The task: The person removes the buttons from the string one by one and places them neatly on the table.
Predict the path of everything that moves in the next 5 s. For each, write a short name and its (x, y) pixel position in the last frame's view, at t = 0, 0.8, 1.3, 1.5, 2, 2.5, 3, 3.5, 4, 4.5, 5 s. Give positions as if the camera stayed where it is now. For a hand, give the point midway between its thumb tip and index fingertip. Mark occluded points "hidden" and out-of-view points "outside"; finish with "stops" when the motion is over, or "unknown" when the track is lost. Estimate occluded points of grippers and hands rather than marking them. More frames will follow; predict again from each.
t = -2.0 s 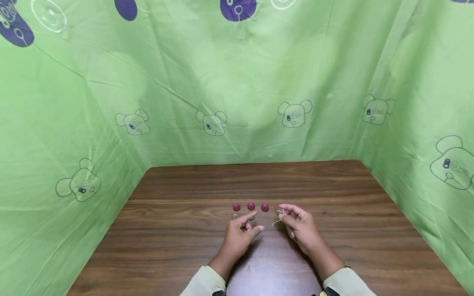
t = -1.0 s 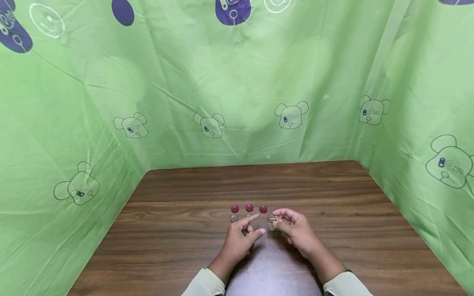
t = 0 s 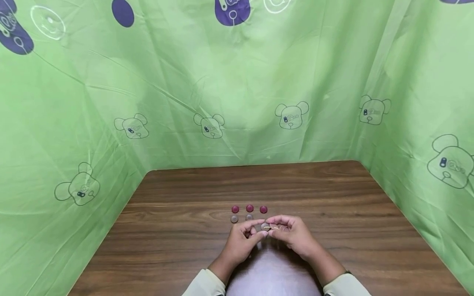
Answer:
yellow string: (273, 228) (275, 225) (274, 225) (274, 224) (278, 220) (283, 214) (287, 210) (289, 210) stops
gray button: (265, 227) (263, 225) (262, 225) (262, 225) (260, 224) (257, 222) (254, 220) (256, 220) (258, 220) (262, 219) (263, 218)
left hand: (265, 230) (264, 229) (263, 229) (263, 229) (261, 228) (259, 226) (256, 224) (258, 224) (260, 222) stops
right hand: (267, 230) (270, 228) (271, 229) (273, 228) (278, 223) (282, 218) (287, 214) (288, 213) stops

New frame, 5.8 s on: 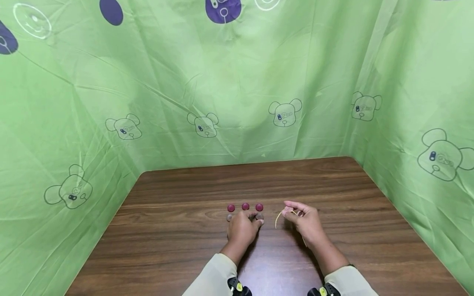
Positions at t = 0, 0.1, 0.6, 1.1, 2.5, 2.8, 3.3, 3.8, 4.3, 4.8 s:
yellow string: (287, 210) (287, 210) (287, 213) (284, 215) (278, 222) (276, 223) (275, 223) (274, 221) (271, 220) (271, 216)
pink button: (287, 210) (287, 210) (285, 210) (282, 212) (271, 218) (269, 220) (267, 221) (266, 221) (261, 222) (253, 221)
right hand: (283, 209) (284, 209) (282, 211) (281, 214) (271, 219) (269, 221) (269, 223) (270, 223) (273, 221) (275, 217)

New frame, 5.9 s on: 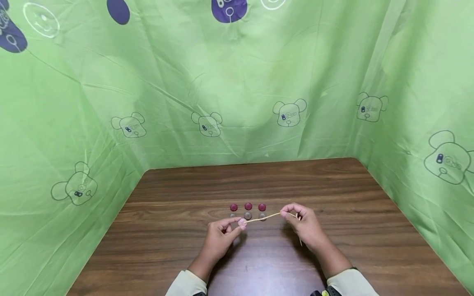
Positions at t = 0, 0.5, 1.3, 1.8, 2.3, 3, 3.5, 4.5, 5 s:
yellow string: (276, 215) (275, 213) (284, 209) (287, 218) (283, 219) (285, 216) (286, 210) (288, 206) (289, 205)
pink button: (242, 223) (239, 222) (237, 225) (236, 226) (233, 225) stops
left hand: (243, 226) (240, 226) (237, 227) (237, 229) (233, 227) stops
right hand: (281, 215) (282, 215) (288, 214) (290, 212) (287, 209) (285, 211) (287, 209) (290, 205) (290, 206)

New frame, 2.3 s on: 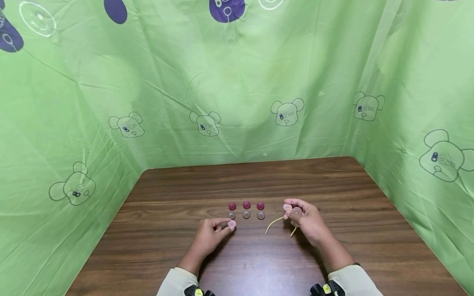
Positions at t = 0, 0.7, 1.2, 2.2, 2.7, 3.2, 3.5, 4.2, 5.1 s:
yellow string: (281, 218) (283, 215) (284, 209) (286, 205) (287, 204) (286, 206) (285, 207) (283, 211) (283, 214)
pink button: (287, 207) (285, 206) (287, 204) (289, 201) (289, 201) (287, 203) (285, 206) (281, 209) (279, 212)
left hand: (232, 226) (230, 227) (230, 227) (231, 229) (230, 229) (230, 224) (233, 224) (243, 225) (267, 220)
right hand: (285, 208) (283, 210) (285, 208) (289, 204) (288, 204) (286, 208) (284, 209) (280, 212) (278, 215)

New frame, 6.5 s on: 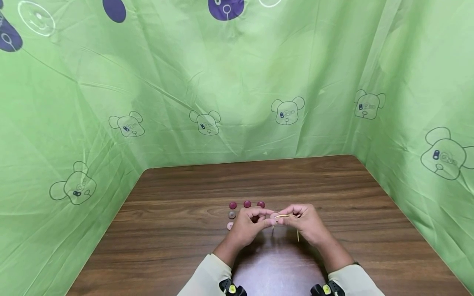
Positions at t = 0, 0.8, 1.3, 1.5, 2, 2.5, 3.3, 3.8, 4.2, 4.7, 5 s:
yellow string: (282, 216) (282, 217) (280, 216) (279, 216) (278, 215) (279, 213) (280, 211) (282, 209) (291, 207) stops
pink button: (274, 217) (273, 218) (269, 218) (267, 217) (263, 217) (258, 217) (250, 217) (246, 218) (246, 219) stops
left hand: (274, 220) (273, 223) (270, 222) (268, 222) (263, 222) (258, 221) (250, 220) (246, 221) stops
right hand: (278, 220) (278, 221) (279, 220) (280, 219) (280, 217) (282, 216) (286, 213) (290, 211) (291, 210) stops

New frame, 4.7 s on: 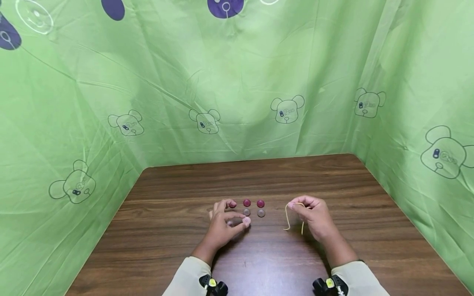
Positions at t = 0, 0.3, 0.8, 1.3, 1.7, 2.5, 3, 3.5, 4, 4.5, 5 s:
yellow string: (292, 204) (293, 203) (293, 201) (290, 205) (284, 209) (285, 212) (280, 219) stops
pink button: hidden hidden hidden (293, 213) (289, 210) (288, 209) (285, 209) stops
left hand: (246, 224) (245, 224) (247, 226) (247, 226) (247, 225) (246, 226) (245, 223) (246, 219) (253, 217) (259, 216) (268, 214)
right hand: (291, 207) (291, 205) (293, 208) (288, 210) (286, 212) (286, 213) (283, 214) stops

